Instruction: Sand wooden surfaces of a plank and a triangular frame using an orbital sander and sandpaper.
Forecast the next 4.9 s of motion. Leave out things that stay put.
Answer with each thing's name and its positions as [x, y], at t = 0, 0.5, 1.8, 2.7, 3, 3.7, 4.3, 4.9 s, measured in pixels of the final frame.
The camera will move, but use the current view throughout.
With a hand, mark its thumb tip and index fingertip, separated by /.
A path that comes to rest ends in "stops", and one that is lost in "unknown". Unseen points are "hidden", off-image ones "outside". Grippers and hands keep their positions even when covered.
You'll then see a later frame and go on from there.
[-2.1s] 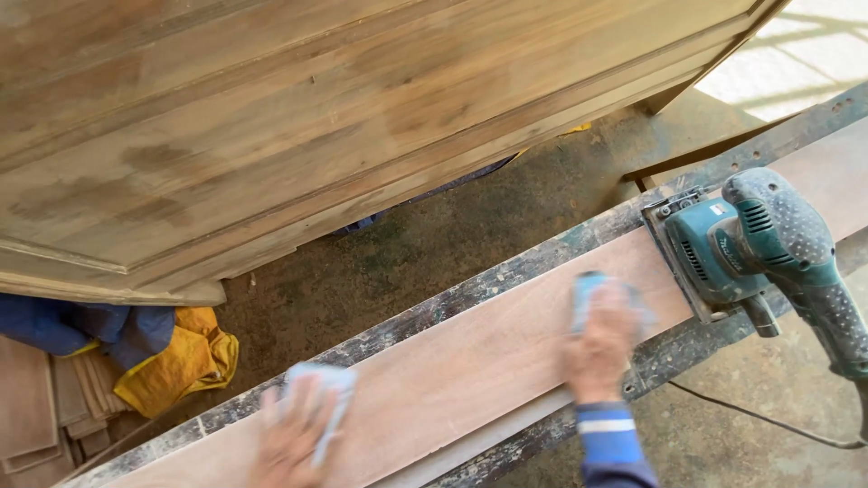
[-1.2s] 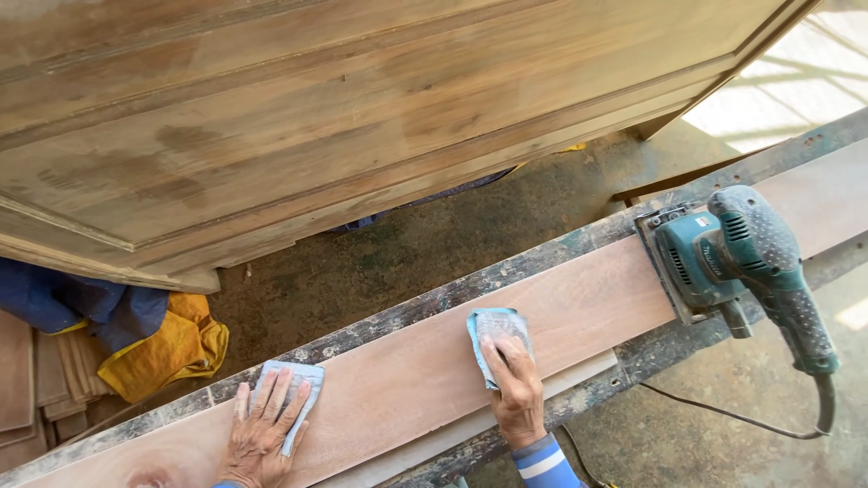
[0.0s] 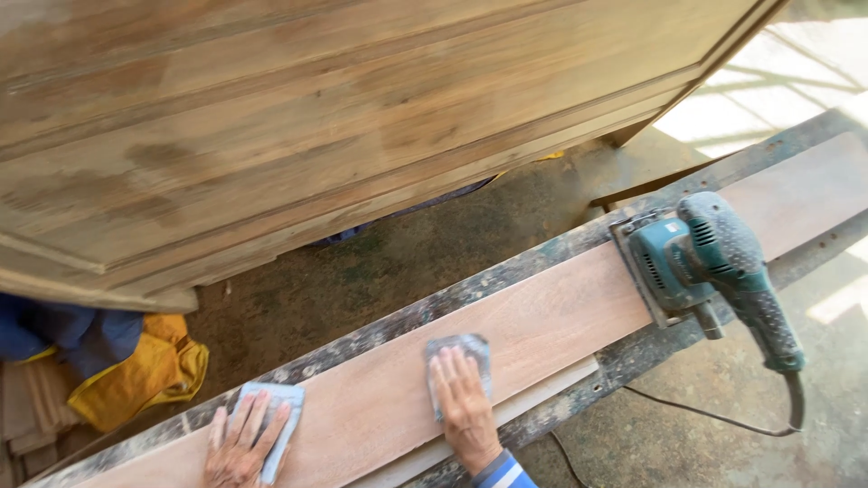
light blue folded sandpaper: [267, 423] [304, 419] [319, 438] outside outside outside outside [209, 479]
worn grey folded sandpaper: [458, 371] [407, 379] [539, 332] [330, 407] [498, 342] [419, 423] [326, 476] [328, 460]
left hand: [287, 445]/[284, 406] [304, 447]/[312, 426] [312, 470]/[335, 440] outside/[244, 485] outside outside/[229, 486] outside/[219, 487] outside/[229, 471]
right hand: [458, 384]/[448, 354] [414, 384]/[406, 357] [533, 348]/[523, 325] [331, 426]/[306, 395] [461, 361]/[463, 341] [395, 431]/[398, 420] outside/[310, 476] [327, 482]/[308, 454]

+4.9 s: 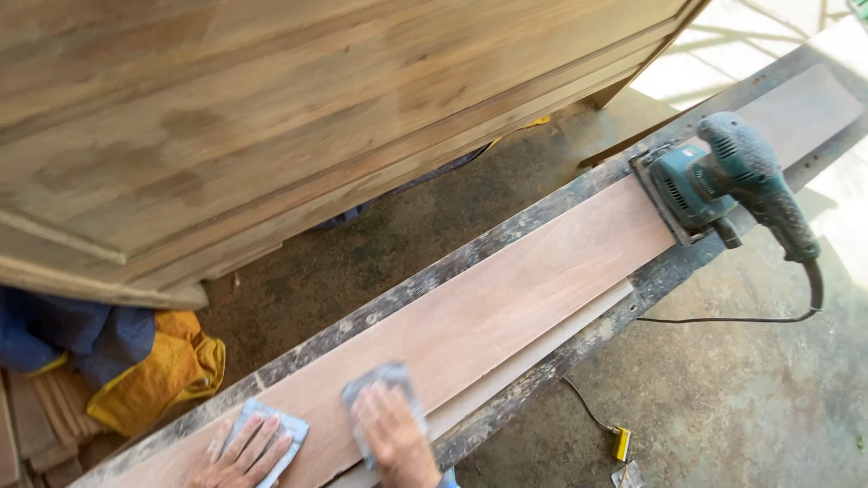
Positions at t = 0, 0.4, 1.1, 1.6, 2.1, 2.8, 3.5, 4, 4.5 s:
light blue folded sandpaper: [266, 438] [454, 331] [566, 218] [450, 289] [377, 349] [379, 334] [595, 213] [614, 298] [485, 384]
worn grey folded sandpaper: [382, 405] [621, 255] [624, 247] [634, 253] [659, 252] [666, 238] [660, 234] [652, 234] [661, 229]
left hand: [273, 466]/[285, 428] [453, 360]/[473, 326] [573, 238]/[585, 200] [474, 310]/[460, 266] [400, 379]/[386, 333] [400, 363]/[386, 319] [596, 247]/[610, 202] [609, 325]/[645, 289] [471, 437]/[516, 387]
right hand: [383, 426]/[363, 400] [610, 264]/[606, 243] [604, 267]/[607, 233] [615, 276]/[614, 243] [648, 278]/[644, 249] [654, 259]/[648, 241] [640, 260]/[639, 224] [646, 252]/[635, 223] [655, 253]/[641, 223]

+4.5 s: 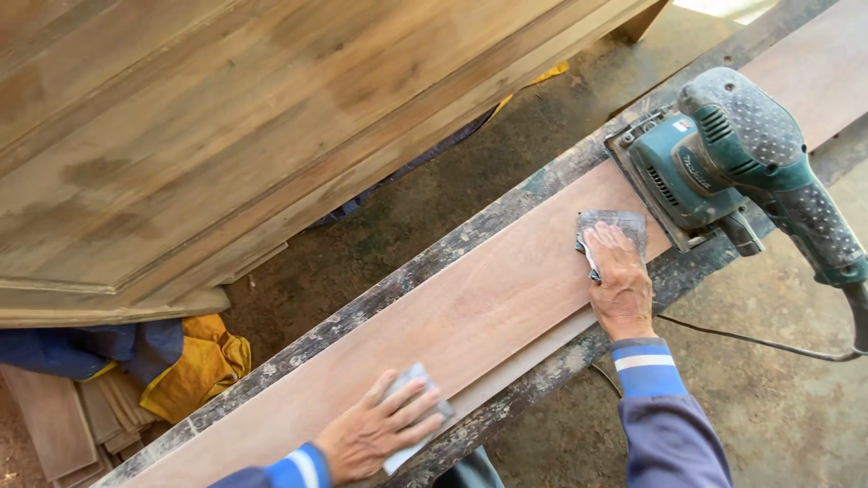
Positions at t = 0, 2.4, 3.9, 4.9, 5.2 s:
light blue folded sandpaper: [414, 412] [296, 442] outside outside outside
worn grey folded sandpaper: [612, 240] [556, 227] [330, 441] [483, 377] outside
left hand: [396, 468]/[443, 418] [287, 481]/[309, 464] outside outside outside
right hand: [605, 267]/[589, 232] [546, 254]/[538, 222] [316, 452]/[313, 427] [477, 402]/[469, 368] outside/[251, 480]

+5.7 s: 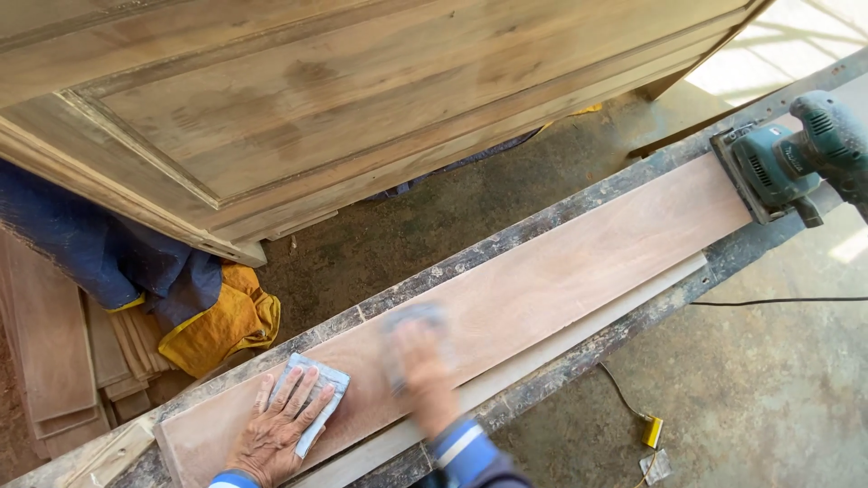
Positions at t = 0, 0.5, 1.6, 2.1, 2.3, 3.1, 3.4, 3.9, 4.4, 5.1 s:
light blue folded sandpaper: [306, 397] [308, 399] [308, 395] [307, 398] [309, 396] [429, 364] [413, 366] [501, 304] [385, 358] [560, 244]
worn grey folded sandpaper: [415, 339] [487, 274] [534, 333] [566, 307] [394, 388] [555, 291] [515, 300] [615, 241] [635, 202] [673, 198]
left hand: [319, 424]/[331, 388] [316, 427]/[329, 389] [322, 423]/[329, 385] [322, 427]/[329, 387] [323, 424]/[332, 385] [422, 390]/[446, 357] [420, 403]/[432, 361] [492, 334]/[519, 298] [388, 384]/[402, 362] [553, 285]/[578, 237]
right hand: [416, 361]/[392, 333] [463, 289]/[473, 261] [519, 347]/[521, 320] [553, 325]/[549, 297] [386, 404]/[368, 388] [535, 299]/[551, 277] [515, 319]/[500, 297] [590, 257]/[609, 227] [602, 215]/[627, 188] [663, 217]/[658, 185]

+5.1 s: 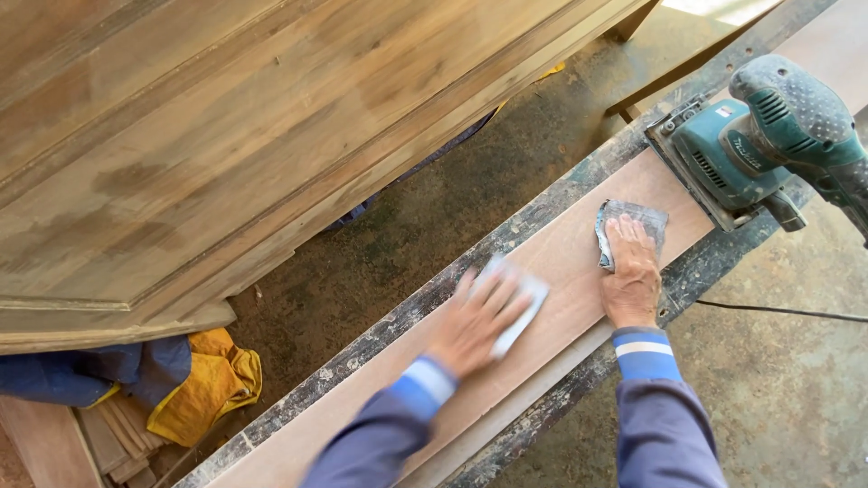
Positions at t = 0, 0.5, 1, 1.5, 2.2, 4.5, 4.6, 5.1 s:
light blue folded sandpaper: [510, 301] [332, 435] [333, 451] [356, 461] [354, 455] [391, 373] [392, 370] [396, 366]
worn grey folded sandpaper: [631, 232] [396, 385] [405, 336] [406, 357] [373, 364] [471, 309] [560, 240] [583, 232]
left hand: [508, 350]/[529, 290] [356, 459]/[349, 423] [357, 476]/[350, 435] outside/[374, 449] outside/[369, 455] [396, 399]/[407, 383] [401, 400]/[412, 381] [406, 396]/[415, 374]
right hand: [623, 253]/[612, 218] [417, 396]/[390, 368] [420, 366]/[381, 338] [419, 387]/[388, 355] [390, 391]/[356, 368] [483, 315]/[471, 294] [527, 262]/[522, 243] [546, 254]/[552, 229]

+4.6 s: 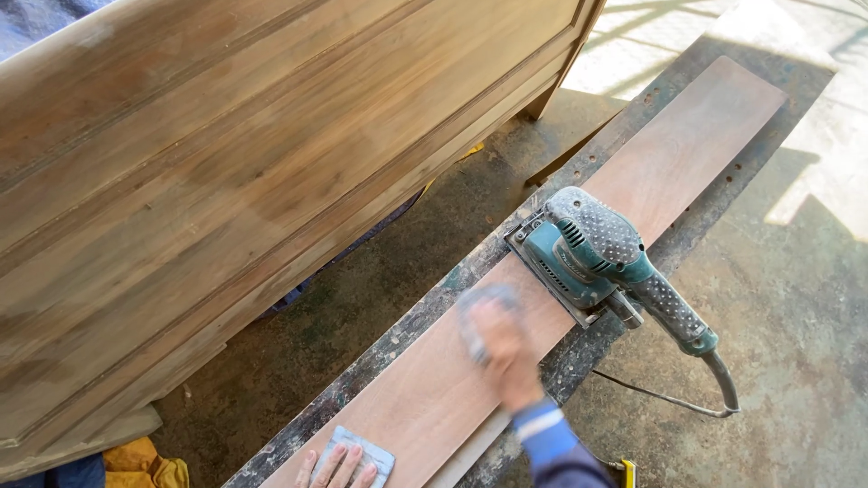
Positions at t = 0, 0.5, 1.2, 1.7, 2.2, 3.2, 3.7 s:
light blue folded sandpaper: [354, 460] [354, 458] [353, 462] [353, 458] [366, 446] [317, 480] [315, 485]
worn grey folded sandpaper: [490, 319] [508, 309] [514, 318] [470, 357] [406, 404] [430, 358] [472, 402]
left hand: outside/[374, 470] [367, 487]/[374, 464] outside/[373, 464] [365, 482]/[371, 459] [376, 478]/[384, 452] outside/[330, 479] outside/[327, 480]
right hand: [463, 342]/[455, 325] [479, 332]/[481, 309] [493, 348]/[485, 328] [455, 380]/[457, 354] [428, 398]/[407, 379] [440, 369]/[424, 363] [465, 406]/[459, 400]

